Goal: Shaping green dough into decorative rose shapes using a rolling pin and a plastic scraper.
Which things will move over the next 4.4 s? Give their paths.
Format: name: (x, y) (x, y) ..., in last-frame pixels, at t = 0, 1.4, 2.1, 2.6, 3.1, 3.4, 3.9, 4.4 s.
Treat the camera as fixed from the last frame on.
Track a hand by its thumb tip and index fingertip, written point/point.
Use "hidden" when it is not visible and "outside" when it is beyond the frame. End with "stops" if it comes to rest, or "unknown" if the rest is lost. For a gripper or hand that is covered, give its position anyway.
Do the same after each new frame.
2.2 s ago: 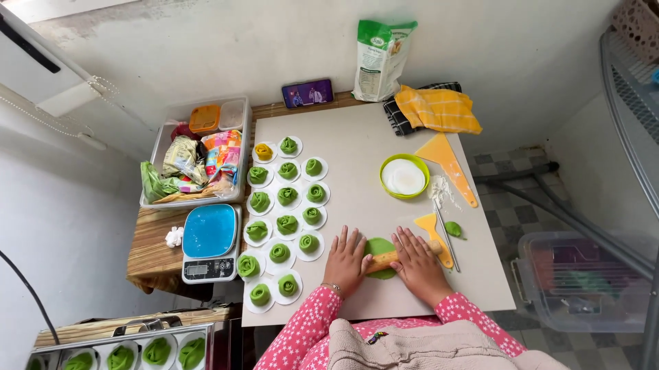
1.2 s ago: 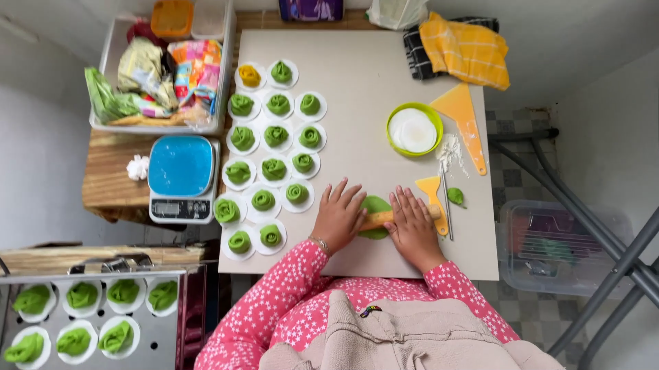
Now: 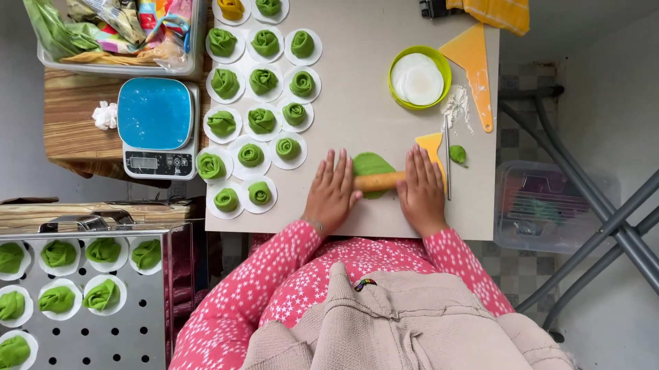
wooden rolling pin: (381, 182) (378, 172) (377, 164) (380, 181) (377, 170) (379, 172) (377, 172) (372, 153)
left hand: (363, 192)/(351, 159) (361, 167)/(345, 138) (360, 152)/(341, 127) (362, 197)/(349, 164) (358, 172)/(344, 143) (359, 177)/(348, 147) (358, 183)/(345, 153) (351, 137)/(335, 116)
right hand: (399, 180)/(408, 154) (397, 164)/(408, 138) (398, 147)/(407, 125) (399, 183)/(410, 159) (397, 162)/(407, 139) (398, 168)/(408, 144) (397, 169)/(405, 145) (392, 131)/(394, 116)

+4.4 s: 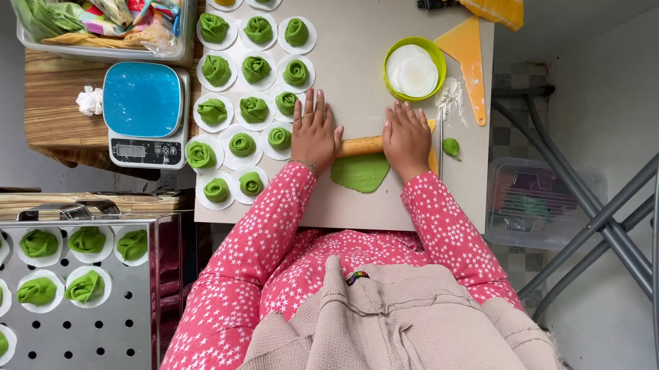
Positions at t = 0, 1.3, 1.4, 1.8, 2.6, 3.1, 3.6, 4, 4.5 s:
wooden rolling pin: (366, 145) (370, 164) (370, 160) (366, 146) (370, 162) (371, 168) (376, 181) (367, 169) (373, 174)
left hand: (344, 128)/(328, 107) (350, 185)/(340, 155) (354, 178)/(341, 145) (350, 147)/(334, 118) (351, 192)/(344, 160) (345, 174)/(334, 146) (351, 209)/(343, 176) (346, 178)/(333, 148) (352, 193)/(337, 159)
right hand: (386, 123)/(388, 109) (389, 163)/(399, 139) (388, 154)/(396, 131) (383, 125)/(389, 106) (387, 162)/(394, 135) (401, 154)/(406, 128) (401, 180)/(410, 154) (394, 152)/(401, 130) (397, 172)/(405, 145)

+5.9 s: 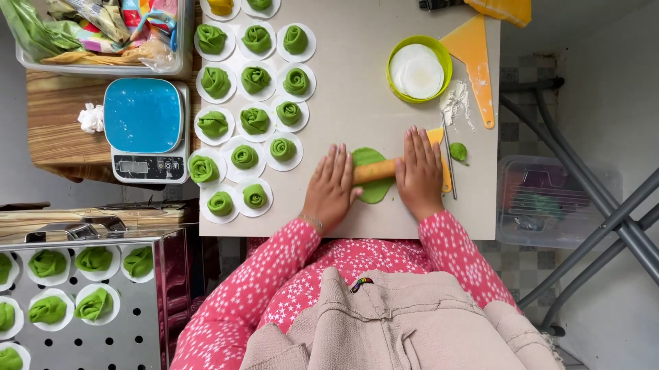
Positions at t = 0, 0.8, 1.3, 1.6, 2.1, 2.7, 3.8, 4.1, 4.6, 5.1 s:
wooden rolling pin: (376, 171) (373, 159) (378, 172) (371, 157) (377, 169) (369, 155) (377, 172) (376, 171) (380, 177) (391, 184)
left hand: (364, 190)/(351, 155) (358, 168)/(344, 138) (360, 204)/(352, 169) (355, 162)/(341, 132) (363, 202)/(349, 168) (353, 168)/(339, 138) (354, 191)/(338, 161) (352, 189)/(342, 161) (356, 198)/(346, 168) (360, 225)/(359, 193)
right hand: (396, 159)/(406, 134) (393, 139)/(401, 115) (398, 170)/(407, 144) (391, 136)/(402, 108) (397, 166)/(405, 138) (388, 141)/(394, 114) (407, 164)/(407, 139) (400, 153)/(405, 128) (404, 167)/(405, 141) (418, 192)/(415, 168)

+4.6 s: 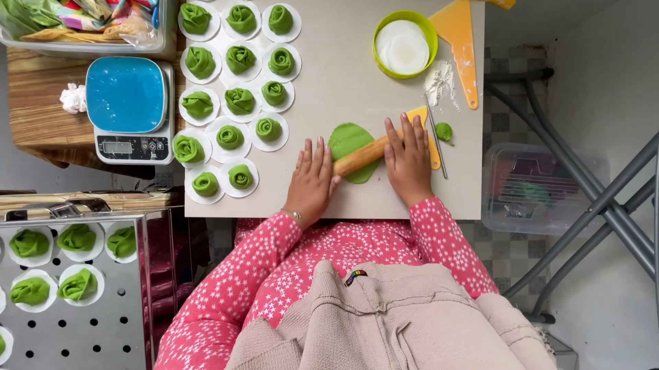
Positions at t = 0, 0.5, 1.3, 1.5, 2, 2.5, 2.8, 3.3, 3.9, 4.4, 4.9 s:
wooden rolling pin: (364, 156) (374, 164) (346, 147) (347, 142) (355, 142) (358, 144) (350, 137) (355, 139) (341, 121) (338, 119) (359, 137)
left hand: (340, 178)/(329, 148) (345, 205)/(343, 173) (323, 152)/(307, 128) (324, 147)/(321, 121) (350, 176)/(336, 142) (340, 182)/(338, 154) (343, 165)/(327, 132) (345, 177)/(339, 147) (328, 138)/(308, 112) (323, 135)/(308, 112) (333, 178)/(342, 156)
right hand: (387, 146)/(387, 120) (401, 171)/(398, 147) (364, 118)/(369, 97) (361, 112)/(369, 88) (370, 125)/(376, 98) (375, 130)/(380, 104) (366, 112)/(371, 87) (371, 120)/(377, 94) (342, 89)/(348, 65) (336, 84)/(342, 60) (372, 125)/(376, 99)

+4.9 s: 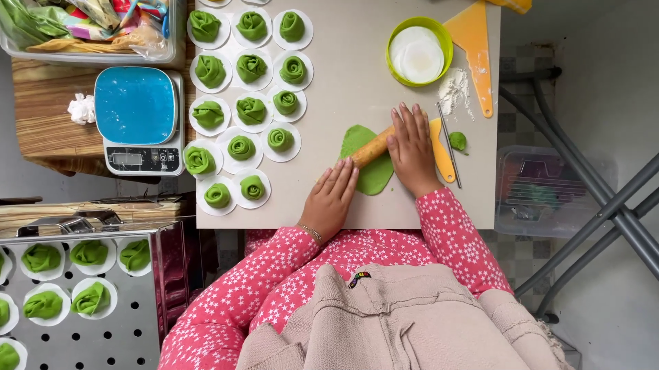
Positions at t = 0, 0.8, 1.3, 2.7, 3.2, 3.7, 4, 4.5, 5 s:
wooden rolling pin: (375, 148) (391, 160) (385, 162) (403, 140) (409, 132) (415, 142) stops
flat sheet of green dough: (366, 159) (362, 158) (361, 159) (369, 163) (365, 159) (362, 163) (363, 165) (363, 170) (366, 180)
left hand: (349, 190)/(358, 169) (367, 215)/(373, 186) (349, 206)/(363, 177) (350, 189)/(360, 181) (372, 216)/(385, 195) (346, 184)/(345, 162) (348, 183)/(344, 161) (344, 180)/(336, 156) (355, 183)/(341, 160)
right hand: (389, 137)/(392, 111) (406, 158)/(411, 132) (401, 157)/(399, 138) (413, 177)/(429, 165) (416, 163)/(436, 153) (351, 137)/(348, 125) (352, 133)/(355, 129) (350, 147)/(350, 138) (372, 174)/(367, 175)

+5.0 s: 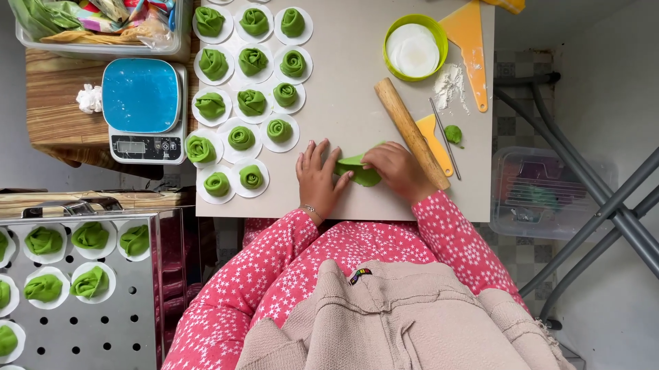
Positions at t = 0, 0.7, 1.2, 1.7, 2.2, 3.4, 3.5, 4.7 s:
wooden rolling pin: (411, 134) (411, 134) (411, 134) (411, 134) (411, 134) (367, 166) (367, 165) (367, 127)
flat sheet of green dough: (361, 168) (359, 175) (355, 159) (357, 157) (355, 151) (352, 153) (352, 152) (355, 156)
left hand: (351, 173)/(337, 150) (336, 160)/(341, 164) (344, 137)/(343, 136) (343, 128)/(339, 129) (354, 164)/(349, 136) (337, 194)/(332, 166) (344, 195)/(334, 164) (345, 113)/(326, 88)
right hand: (367, 162)/(362, 163) (390, 155)/(386, 150) (387, 145)/(389, 140) (388, 149)/(396, 140) (355, 165)/(370, 136) (374, 172)/(370, 156) (374, 173)/(370, 153) (390, 98)/(402, 68)

